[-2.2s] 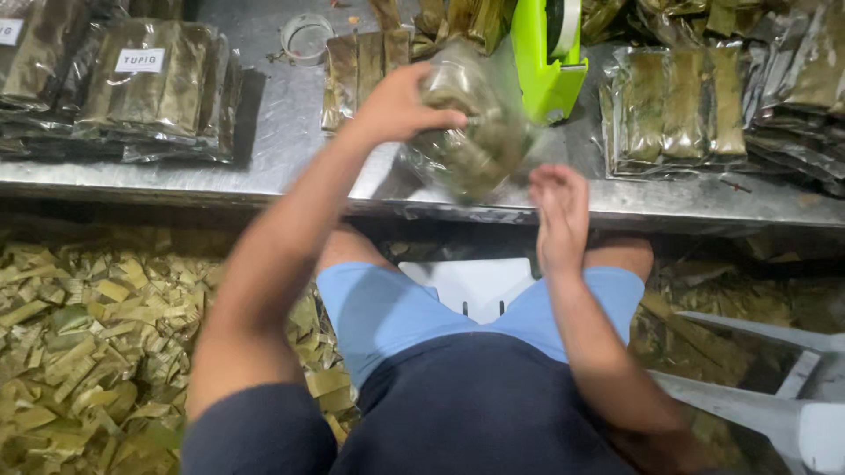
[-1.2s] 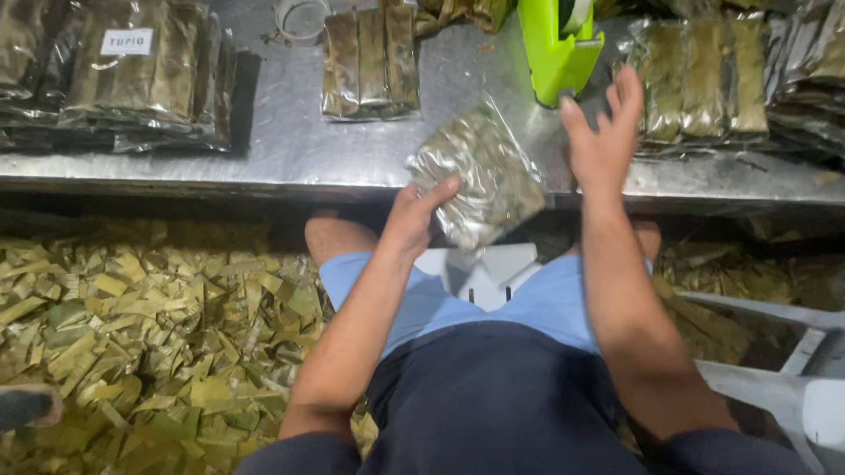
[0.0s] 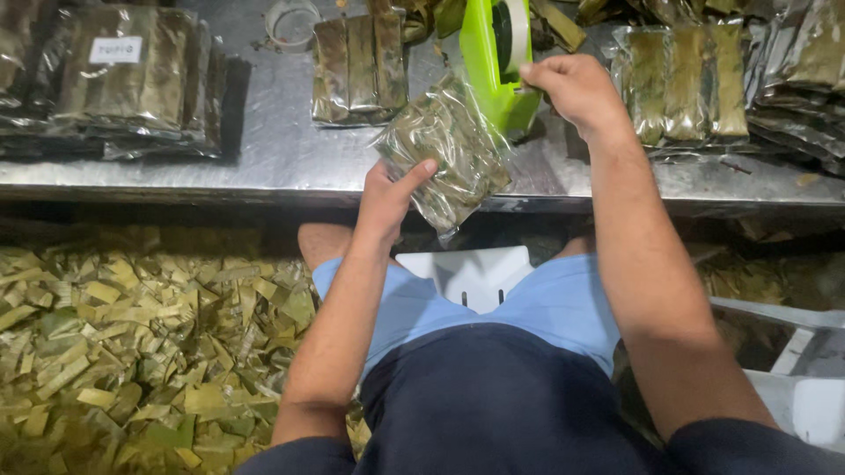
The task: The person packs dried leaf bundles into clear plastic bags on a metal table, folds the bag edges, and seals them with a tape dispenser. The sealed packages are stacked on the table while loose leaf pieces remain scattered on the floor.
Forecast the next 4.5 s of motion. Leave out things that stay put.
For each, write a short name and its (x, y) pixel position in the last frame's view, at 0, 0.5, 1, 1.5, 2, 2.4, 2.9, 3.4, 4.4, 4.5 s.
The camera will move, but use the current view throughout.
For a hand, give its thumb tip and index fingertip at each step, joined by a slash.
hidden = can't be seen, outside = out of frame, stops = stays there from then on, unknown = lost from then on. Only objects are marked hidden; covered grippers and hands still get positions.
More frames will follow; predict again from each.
clear bag of leaf bundles: (445, 154) (429, 144) (438, 144) (432, 134) (436, 147) (421, 150) (424, 151) (427, 156) stops
left hand: (428, 167)/(421, 147) (425, 157)/(412, 141) (431, 161)/(420, 148) (427, 153)/(416, 141) (419, 156)/(408, 142) (412, 158)/(402, 144) (415, 162)/(406, 144) stops
right hand: (528, 66)/(526, 86) (474, 179)/(477, 191) (544, 67)/(549, 79) (527, 118)/(534, 132) (481, 177)/(504, 187) (533, 76)/(534, 89) (480, 168)/(502, 181) (540, 79)/(536, 90) (523, 170)/(524, 175) (521, 173)/(523, 174)

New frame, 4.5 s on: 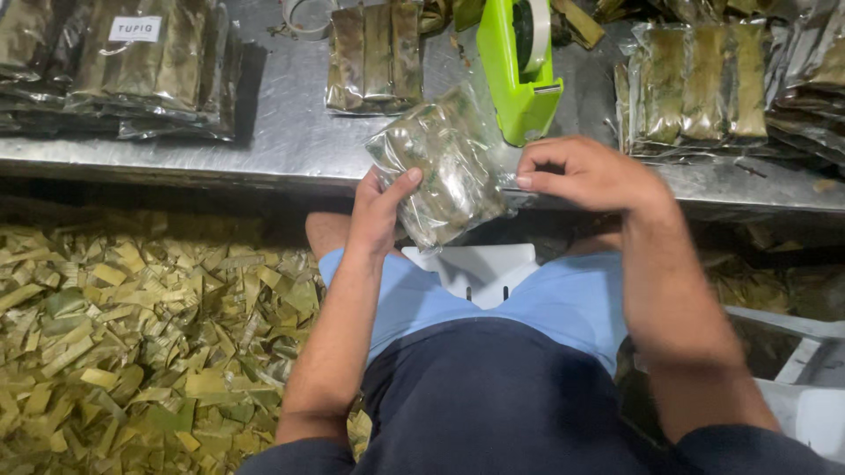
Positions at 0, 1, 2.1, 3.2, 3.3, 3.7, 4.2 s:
clear bag of leaf bundles: (437, 169) (450, 186) (429, 171) (439, 189) stops
left hand: (415, 175)/(413, 156) (418, 187)/(428, 166) (400, 176)/(402, 154) (408, 187)/(422, 169) stops
right hand: (525, 186)/(526, 187) (507, 207)/(522, 198) (567, 53)/(563, 72) (493, 209)/(512, 210) (494, 211)/(512, 211) (539, 238)/(533, 239) (495, 215)/(512, 221)

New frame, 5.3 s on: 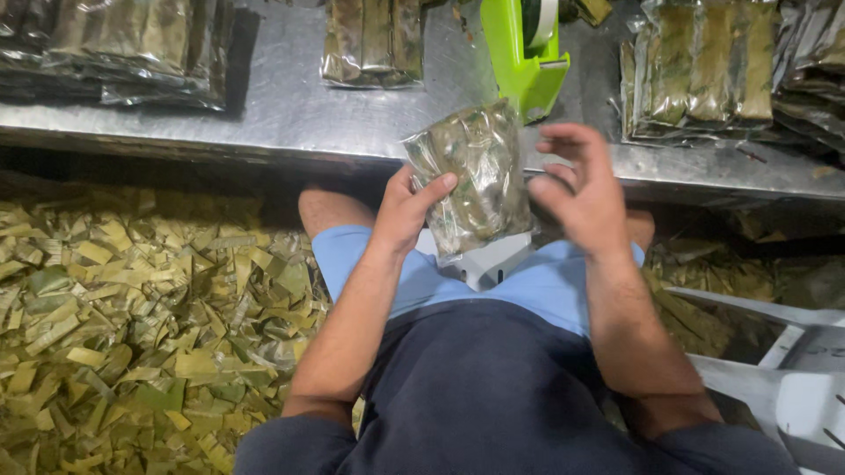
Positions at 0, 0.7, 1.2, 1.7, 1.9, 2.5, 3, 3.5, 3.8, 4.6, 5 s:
clear bag of leaf bundles: (470, 178) (466, 163) (461, 148) (472, 181) (467, 185) (466, 172) (494, 209) (310, 2) outside stops
clear bag of leaf bundles: (713, 62) (713, 62) (713, 62) (713, 62) (713, 62) (713, 62) (713, 62) (713, 62) (713, 62) outside outside
left hand: (449, 179)/(450, 159) (453, 179)/(446, 158) (449, 173)/(436, 152) (429, 197)/(433, 176) (434, 197)/(433, 175) (437, 190)/(424, 169) (455, 218)/(457, 191) (320, 98)/(303, 37) (466, 96)/(450, 31) (629, 8)/outside outside
right hand: (537, 188)/(556, 140) (545, 216)/(525, 175) (508, 224)/(524, 181) (555, 135)/(556, 108) (588, 39)/(588, 54) (529, 192)/(532, 202) (517, 234)/(507, 208) (529, 220)/(526, 223) (511, 238)/(510, 239) (508, 235)/(503, 232) (735, 91)/(777, 9)

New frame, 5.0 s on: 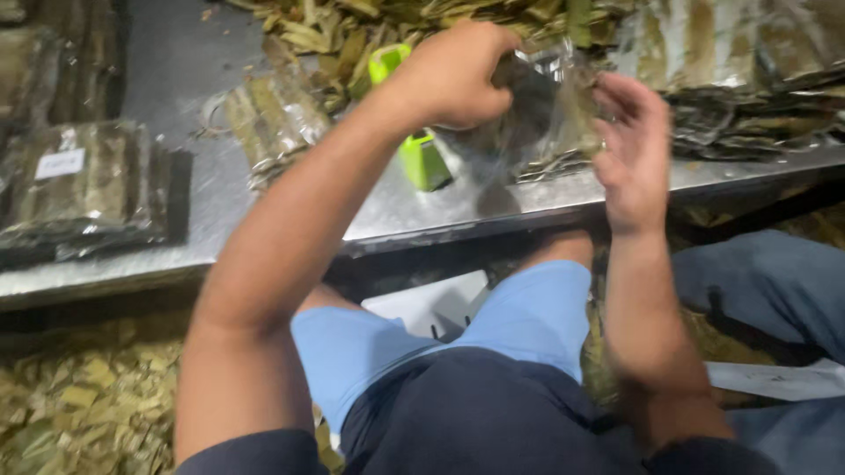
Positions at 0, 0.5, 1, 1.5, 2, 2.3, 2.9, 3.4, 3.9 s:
clear bag of leaf bundles: (539, 106) (430, 214) (417, 224) (385, 208) (436, 214) (447, 202) (416, 166) (423, 172) (424, 182)
left hand: (498, 95)/(501, 66) (401, 196)/(417, 191) (394, 249)/(380, 193) (337, 209)/(349, 217) (452, 246)/(444, 227) (449, 226)/(435, 190) (405, 251)/(424, 219) (401, 300)/(399, 293) (427, 313)/(393, 261)
right hand: (589, 164)/(606, 110) (469, 222)/(456, 203) (470, 234)/(455, 220) (457, 188)/(453, 160) (464, 261)/(472, 227) (480, 222)/(475, 195) (466, 243)/(444, 223) (472, 265)/(452, 245) (469, 271)/(449, 251)

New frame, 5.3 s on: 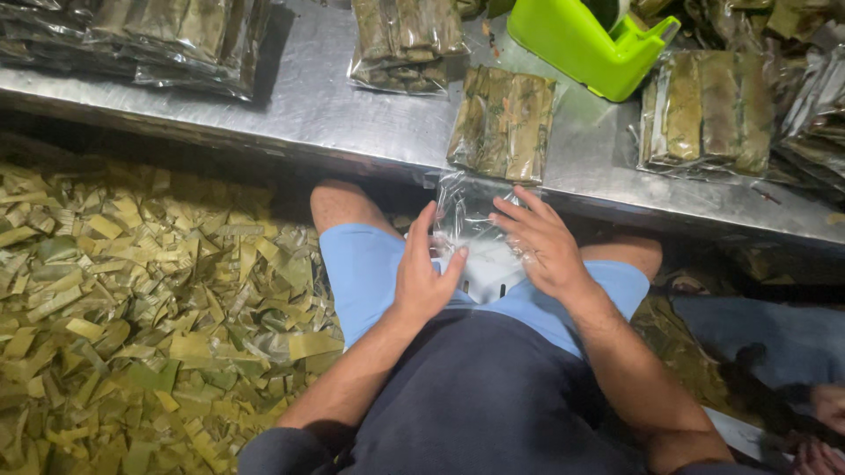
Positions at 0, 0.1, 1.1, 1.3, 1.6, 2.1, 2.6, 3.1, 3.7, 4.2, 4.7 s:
clear bag of leaf bundles: (502, 129) (501, 128) (482, 65) (432, 87) (463, 105) (498, 128) (505, 135) (508, 157) (508, 132) stops
left hand: (464, 252)/(429, 201) (467, 249)/(432, 201) (423, 243)/(415, 245) (381, 240)/(365, 230) (395, 211)/(395, 162) (453, 290)/(471, 254) (591, 261)/(565, 254) (616, 290)/(604, 271) (455, 110)/(449, 99) stops
right hand: (510, 241)/(494, 218) (510, 239)/(495, 216) (497, 131)/(486, 87) (478, 139)/(456, 113) (518, 185)/(496, 133) (539, 213)/(529, 159) (576, 305)/(561, 282) (519, 186)/(517, 160) (510, 146)/(506, 122) (505, 143)/(494, 120) (512, 135)/(520, 137)

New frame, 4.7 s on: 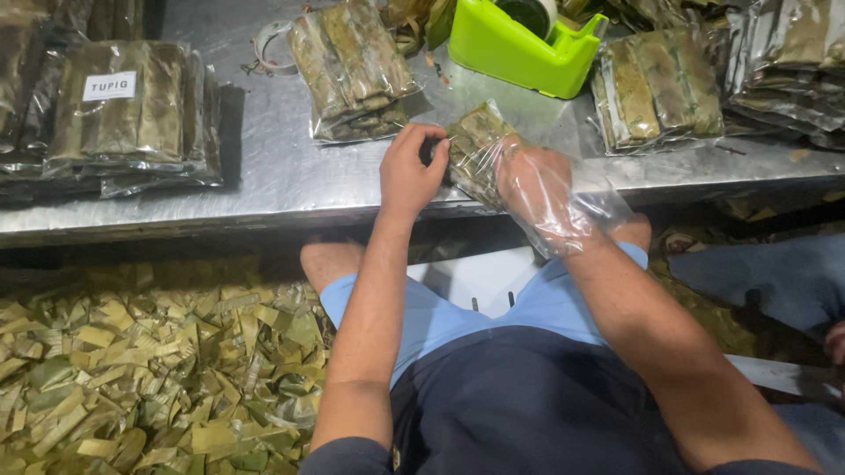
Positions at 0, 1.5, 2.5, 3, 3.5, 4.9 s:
left hand: (445, 145)/(439, 137) (439, 147)/(448, 115) (438, 152)/(455, 128) (433, 156)/(457, 136) (447, 160)/(462, 138) (453, 163)/(465, 137)
right hand: (499, 158)/(507, 159) (485, 161)/(474, 144) (474, 156)/(476, 147) (491, 160)/(490, 152) (488, 175)/(488, 165) (535, 216)/(540, 203)

